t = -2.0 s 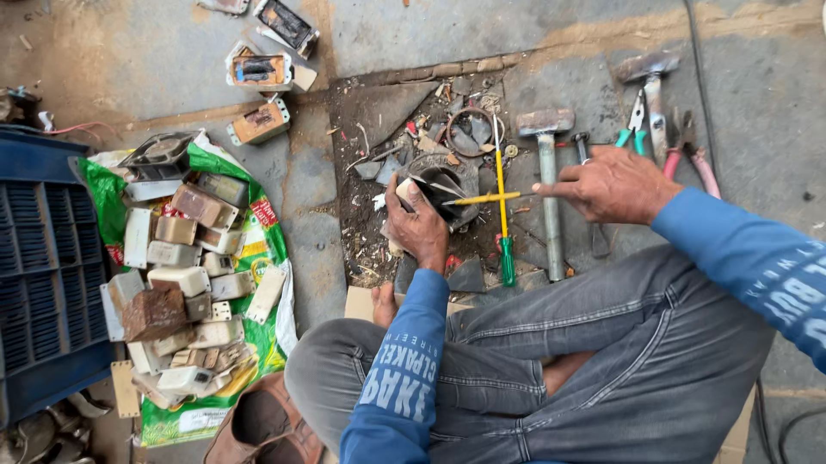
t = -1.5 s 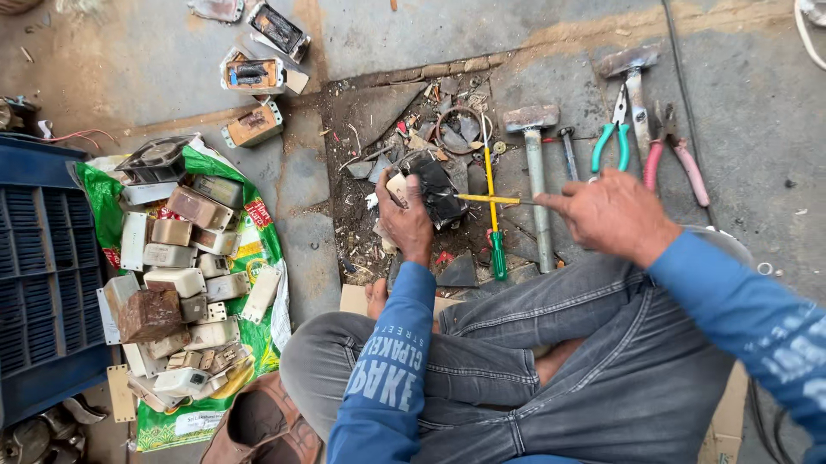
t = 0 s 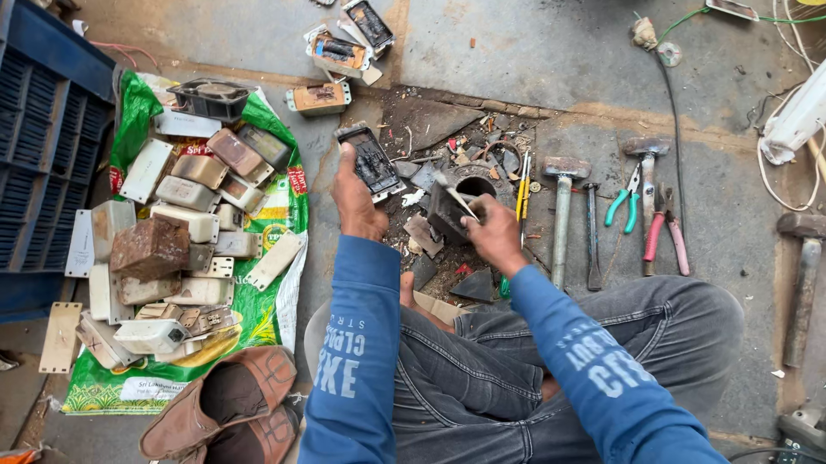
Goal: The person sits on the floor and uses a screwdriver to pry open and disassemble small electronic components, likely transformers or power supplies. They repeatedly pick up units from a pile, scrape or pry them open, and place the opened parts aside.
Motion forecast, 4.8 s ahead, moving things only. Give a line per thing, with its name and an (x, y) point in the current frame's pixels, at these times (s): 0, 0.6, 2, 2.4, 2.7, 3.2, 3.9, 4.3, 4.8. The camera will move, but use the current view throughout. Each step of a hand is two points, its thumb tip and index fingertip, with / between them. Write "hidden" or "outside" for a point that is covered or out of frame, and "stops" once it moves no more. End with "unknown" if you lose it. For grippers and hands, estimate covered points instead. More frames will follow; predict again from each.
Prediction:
cream metal choke casing with black interior: (370, 160) (367, 155) (384, 146) (408, 132) (410, 156) (459, 151) (407, 171) (410, 172) (422, 170)
flat metal cover plate: (456, 197) (435, 213) outside stops
long screwdriver with yellow shaft and green handle: (519, 213) (519, 213) (519, 213) (519, 213) (519, 213) (519, 213) (519, 213) (519, 213) (517, 229)
left hand: (346, 147)/(364, 143) (342, 138)/(354, 135) (344, 132)/(387, 121) (420, 136)/(392, 130) (383, 137)/(400, 132) (471, 177)/(447, 152) (399, 160)/(397, 148) (378, 152)/(408, 148) (391, 148)/(419, 145)
right hand: (467, 222)/(473, 215) (456, 215)/(459, 211) (486, 216)/(484, 205) (536, 232)/(538, 220) (558, 232)/(561, 221) (551, 244)/(554, 233) (547, 250)/(552, 242) (509, 262)/(525, 246) (503, 259)/(529, 250)

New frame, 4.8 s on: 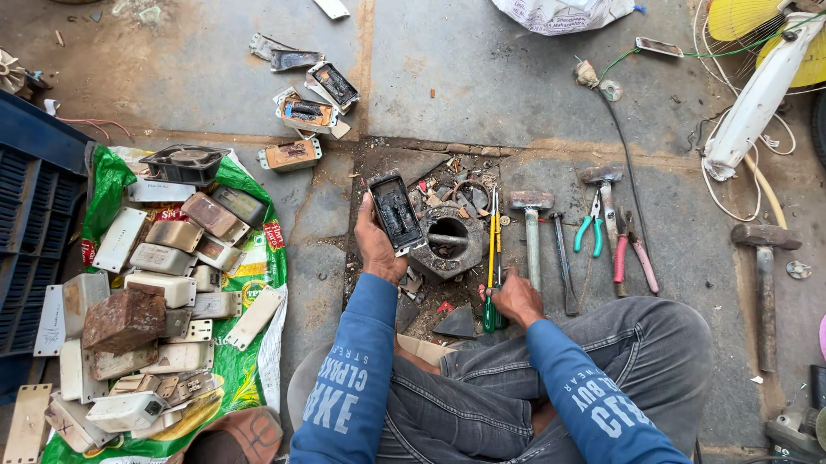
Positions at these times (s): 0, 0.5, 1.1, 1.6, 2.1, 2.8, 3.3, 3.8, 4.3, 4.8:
cream metal choke casing with black interior: (396, 213) (400, 215) (420, 224) (416, 221) (412, 222) (404, 231) (406, 236) (413, 241) (402, 237) (408, 241)
long screwdriver with yellow shaft and green handle: (490, 264) (527, 262) (493, 284) (458, 263) (459, 275) (477, 295) (491, 262) (501, 281) (512, 255) (513, 286)
left hand: (365, 194)/(391, 189) (365, 193)/(405, 194) (385, 193)/(423, 199) (375, 192)/(414, 191) (369, 194)/(407, 194) (360, 206)/(399, 201) (363, 208)/(396, 205) (368, 211)/(399, 205) (353, 206)/(394, 200) (362, 212)/(400, 211)
right hand: (484, 289)/(509, 277) (519, 280)/(522, 280) (489, 274)/(476, 254) (490, 263)/(457, 227) (484, 278)/(440, 235) (486, 325)/(446, 276) (490, 292)/(451, 246) (501, 326)/(463, 274) (497, 295)/(454, 246) (504, 334)/(464, 282)

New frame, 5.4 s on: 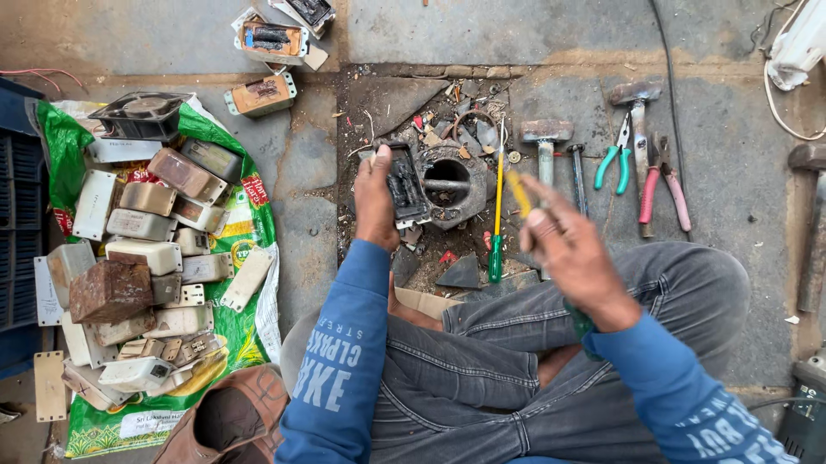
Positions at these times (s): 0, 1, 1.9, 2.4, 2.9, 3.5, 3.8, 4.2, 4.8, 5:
cream metal choke casing with black interior: (404, 184) (430, 189) (445, 188) (450, 185) stops
long screwdriver with yellow shaft and green handle: (545, 251) (499, 224) (536, 226) (562, 248) (547, 203) (553, 231) (563, 246) (529, 220) (542, 253) (557, 255)
left hand: (379, 151)/(390, 151) (392, 151)/(413, 146) (419, 142)/(434, 150) (422, 144)/(435, 145) (424, 143)/(439, 150) (424, 144)/(436, 149) (423, 144)/(435, 147) (418, 148)/(434, 145) stops
right hand: (533, 221)/(524, 183) (475, 212)/(454, 183) (487, 216)/(455, 180) (499, 240)/(476, 204) (486, 201)/(453, 166) (496, 224)/(466, 189) (498, 236)/(472, 202) (474, 213)/(441, 176) (492, 244)/(457, 207) (494, 240)/(461, 207)

